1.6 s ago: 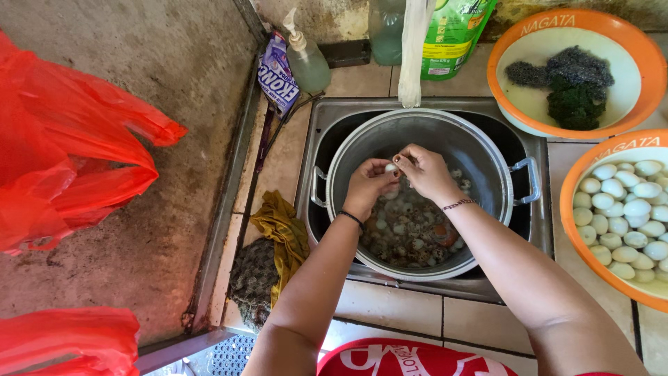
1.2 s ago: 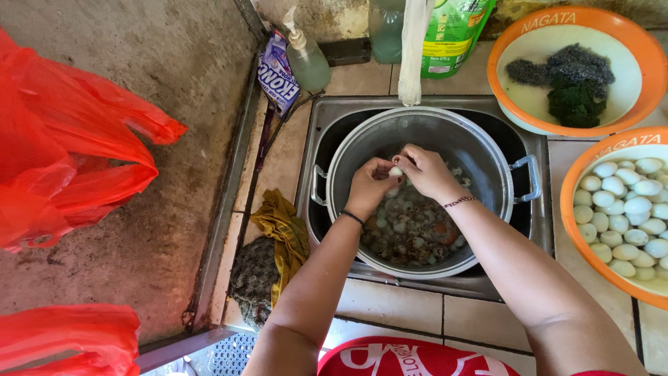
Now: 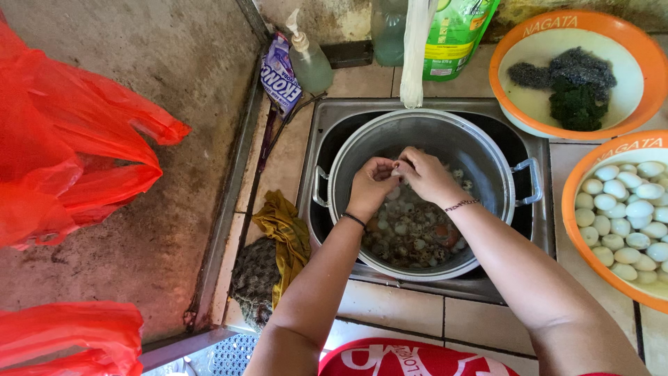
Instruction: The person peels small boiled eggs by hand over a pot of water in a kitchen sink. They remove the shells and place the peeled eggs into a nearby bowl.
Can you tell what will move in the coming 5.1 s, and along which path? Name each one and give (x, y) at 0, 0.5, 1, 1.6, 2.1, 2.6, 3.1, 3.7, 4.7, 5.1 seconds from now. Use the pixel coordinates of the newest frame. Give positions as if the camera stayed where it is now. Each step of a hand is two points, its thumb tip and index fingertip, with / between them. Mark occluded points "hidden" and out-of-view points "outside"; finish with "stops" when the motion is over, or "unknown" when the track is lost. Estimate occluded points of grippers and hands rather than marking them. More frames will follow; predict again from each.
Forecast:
small speckled quail egg: (396, 170) (398, 172) (397, 170) (381, 165) (405, 174) hidden hidden hidden hidden hidden
left hand: (399, 177)/(395, 166) (398, 178)/(396, 168) (397, 172)/(397, 169) (371, 165)/(384, 161) (397, 172)/(396, 165) (393, 165)/(396, 168) (389, 165)/(390, 167) (382, 168)/(382, 163) (374, 165)/(383, 159) (379, 165)/(384, 160)
right hand: (396, 165)/(402, 165) (400, 160)/(404, 161) (401, 160)/(407, 160) (408, 202)/(419, 196) (402, 183)/(399, 166) (543, 166)/(560, 145) (424, 172)/(423, 173) (404, 172)/(394, 167) (413, 157)/(402, 151) (407, 161)/(401, 167)

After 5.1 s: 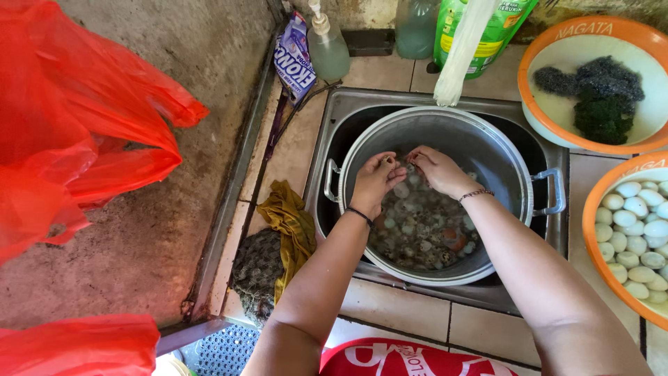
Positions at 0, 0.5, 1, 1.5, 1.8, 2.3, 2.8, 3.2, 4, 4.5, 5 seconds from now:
small speckled quail egg: (389, 161) (395, 160) (406, 166) (408, 169) (410, 167) (410, 168) (411, 168) (411, 169) (410, 169) (408, 168) (404, 164)
left hand: (390, 160)/(394, 155) (392, 161)/(396, 155) (404, 166)/(405, 160) (408, 168)/(406, 163) (407, 167)/(406, 163) (408, 167)/(410, 163) (405, 167)/(407, 163) (406, 167)/(410, 163) (400, 165)/(405, 165) (402, 164)/(405, 162) (397, 162)/(401, 159)

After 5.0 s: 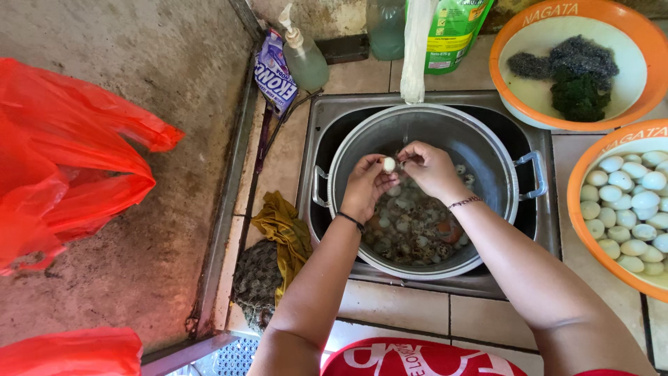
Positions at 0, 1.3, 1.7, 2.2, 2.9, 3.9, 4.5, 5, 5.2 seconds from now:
small speckled quail egg: (388, 164) (394, 164) (394, 163) (406, 164) (393, 167) (398, 184) (526, 162) hidden hidden
left hand: (381, 163)/(385, 159) (389, 165)/(393, 157) (393, 169)/(393, 156) (396, 175)/(394, 162) (399, 173)/(394, 162) (397, 180)/(400, 180) (372, 212)/(366, 215) (384, 168)/(383, 166) (384, 164)/(386, 154)
right hand: (404, 163)/(399, 158) (402, 155)/(401, 154) (402, 156)/(399, 159) (390, 166)/(399, 162) (400, 156)/(403, 157) (398, 196)/(396, 180) (521, 173)/(523, 158) (414, 241)/(413, 241) (377, 241)/(377, 240)

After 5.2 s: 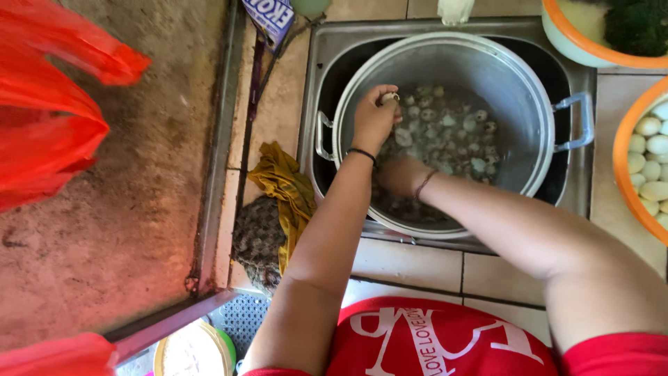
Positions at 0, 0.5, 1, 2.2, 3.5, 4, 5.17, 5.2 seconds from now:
small speckled quail egg: (389, 99) (398, 89) (403, 101) (422, 81) (422, 93) (424, 91) (415, 86) (415, 85)
small speckled quail egg: hidden (414, 100) (426, 76) hidden hidden hidden hidden hidden
left hand: (396, 96)/(398, 85) (394, 90)/(400, 80) (401, 92)/(407, 90) (417, 89)/(420, 77) (419, 91)/(420, 86) (416, 88)/(418, 84) stops
right hand: (384, 184)/(383, 183) (417, 106)/(412, 88) (427, 85)/(422, 64) (436, 80)/(435, 71) (430, 79)/(430, 79) (434, 82)/(429, 76) stops

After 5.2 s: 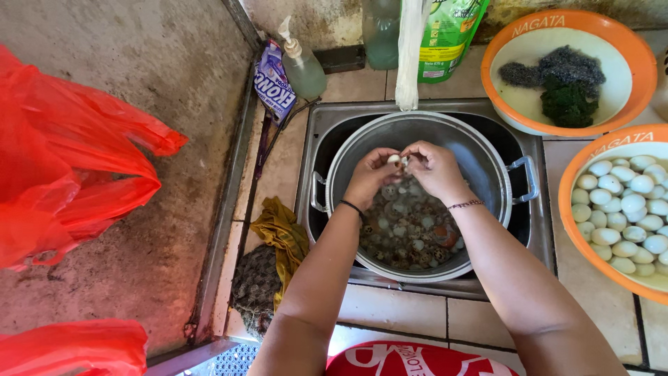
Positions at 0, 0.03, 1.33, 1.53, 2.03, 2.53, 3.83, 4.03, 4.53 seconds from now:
small speckled quail egg: (395, 160) (395, 159) (389, 175) (393, 175) (402, 178) (597, 182) hidden hidden hidden
small speckled quail egg: hidden hidden hidden hidden hidden hidden (391, 158) (391, 156) (369, 157)
small speckled quail egg: hidden hidden hidden hidden hidden hidden (424, 139) (407, 149) hidden
left hand: (396, 163)/(398, 155) (396, 162)/(398, 155) (387, 171)/(395, 164) (377, 204)/(373, 199) (396, 171)/(399, 167) (383, 197)/(385, 181) (385, 158)/(392, 149) (386, 158)/(394, 146) (374, 156)/(376, 151)
right hand: (409, 160)/(404, 155) (410, 159)/(405, 154) (419, 159)/(417, 152) (417, 192)/(431, 186) (401, 184)/(401, 173) (573, 163)/(584, 139) (427, 149)/(421, 138) (412, 153)/(407, 144) (387, 203)/(383, 199)

